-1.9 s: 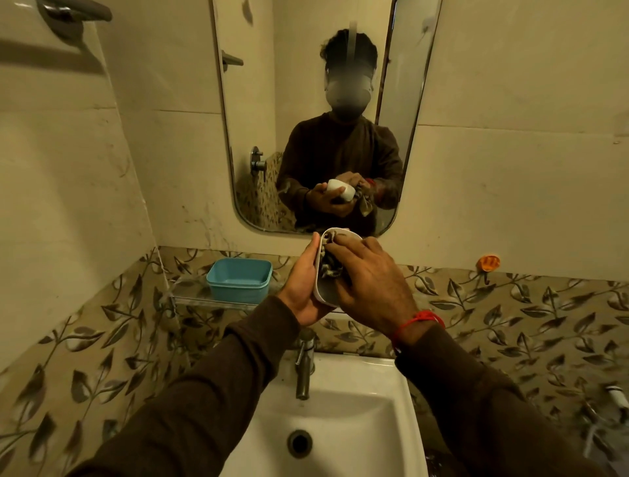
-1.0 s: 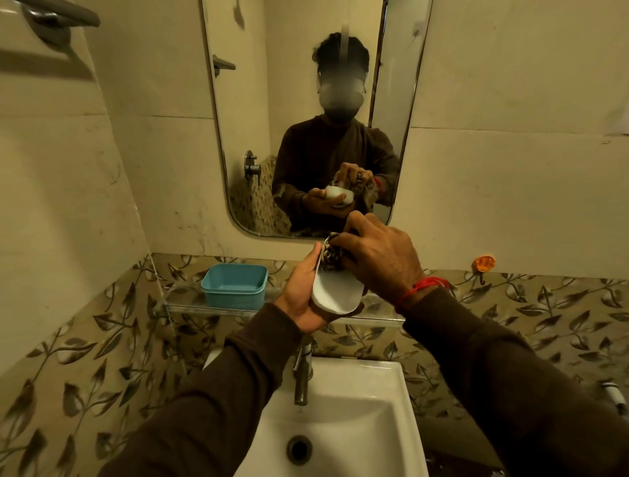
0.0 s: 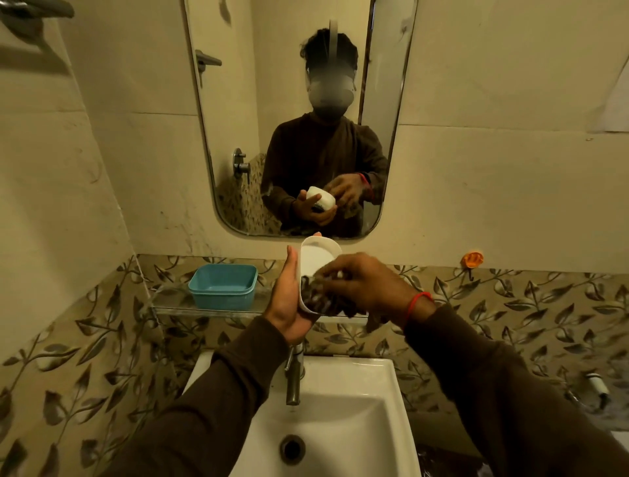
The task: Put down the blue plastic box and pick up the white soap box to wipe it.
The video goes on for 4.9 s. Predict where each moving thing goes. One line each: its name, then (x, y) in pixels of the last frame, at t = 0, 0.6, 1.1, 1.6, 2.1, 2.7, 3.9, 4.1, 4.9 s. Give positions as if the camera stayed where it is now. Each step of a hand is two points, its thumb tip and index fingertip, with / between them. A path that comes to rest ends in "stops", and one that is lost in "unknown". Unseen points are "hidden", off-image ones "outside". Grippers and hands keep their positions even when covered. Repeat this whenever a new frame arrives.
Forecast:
white soap box: (318, 272) (318, 285) (313, 280) (304, 326) (316, 327) (304, 288) (318, 303) (314, 299) (315, 291)
checkered rag: (319, 292) (318, 257) (305, 317) (324, 340) (335, 297) (342, 305) (337, 276) (329, 274) (356, 251)
left hand: (289, 248)/(331, 251) (297, 253)/(335, 255) (289, 251)/(320, 254) (300, 260)/(335, 290) (290, 280)/(306, 289) (263, 261)/(297, 271) (294, 265)/(306, 265) (302, 263)/(319, 270) (281, 266)/(301, 265)
right hand: (320, 281)/(315, 279) (313, 265)/(311, 246) (309, 312)/(303, 312) (328, 305)/(310, 301) (345, 290)/(336, 278) (357, 283)/(345, 279) (349, 273)/(339, 277) (346, 273)/(333, 269) (366, 251)/(367, 226)

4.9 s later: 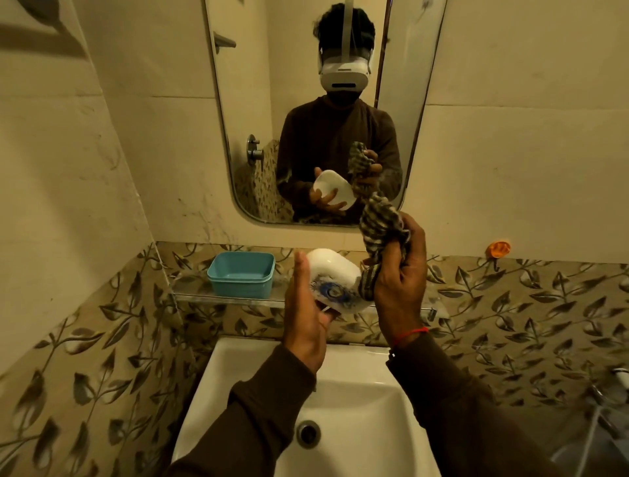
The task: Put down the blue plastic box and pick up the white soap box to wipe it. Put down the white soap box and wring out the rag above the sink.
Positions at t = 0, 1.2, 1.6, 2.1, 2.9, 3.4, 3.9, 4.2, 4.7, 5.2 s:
white soap box: (336, 280) (314, 288) (339, 315) (336, 311) (325, 303) (304, 276) (323, 277) (334, 275) (340, 277) (345, 285)
checkered rag: (380, 239) (329, 304) (346, 283) (336, 294) (328, 289) (349, 313) (375, 333) (365, 330) (367, 321) (371, 325)
left hand: (302, 255)/(321, 253) (275, 261)/(333, 271) (318, 269)/(360, 279) (310, 267)/(355, 274) (299, 260)/(344, 265) (262, 248)/(307, 254) (288, 254)/(296, 256) (305, 266)/(311, 259) (313, 280)/(304, 264) (321, 281)/(327, 285)
right hand: (391, 239)/(392, 213) (329, 310)/(318, 292) (343, 280)/(353, 268) (343, 283)/(338, 261) (332, 278)/(330, 265) (363, 296)/(338, 293) (363, 285)/(362, 270) (356, 294)/(353, 279) (358, 289)/(353, 286) (360, 295)/(352, 280)

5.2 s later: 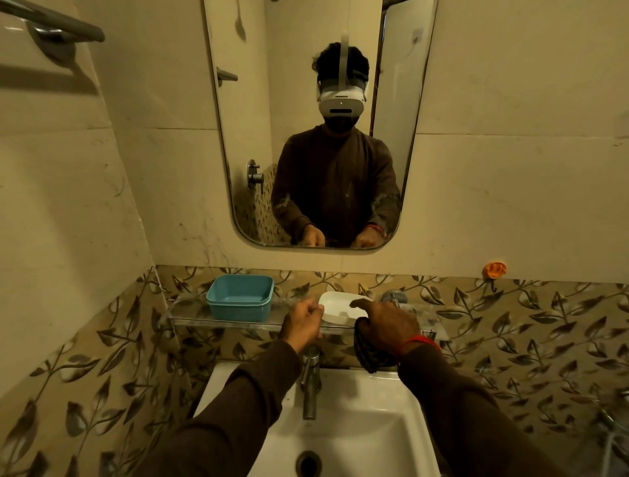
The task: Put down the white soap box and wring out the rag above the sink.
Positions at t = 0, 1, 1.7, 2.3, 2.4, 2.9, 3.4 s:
checkered rag: (371, 348) (320, 349) (269, 365) (242, 364) (242, 364) (235, 374) (232, 373)
left hand: (319, 304)/(326, 308) (296, 321)/(300, 317) (241, 361)/(251, 345) (230, 364)/(232, 363) (230, 366)/(231, 365) (214, 376)/(214, 370) (179, 366)/(177, 363)
right hand: (358, 318)/(350, 302) (337, 310)/(327, 316) (278, 358)/(270, 351) (252, 359)/(251, 356) (252, 360)/(253, 355) (253, 361)/(250, 358) (255, 369)/(250, 367)

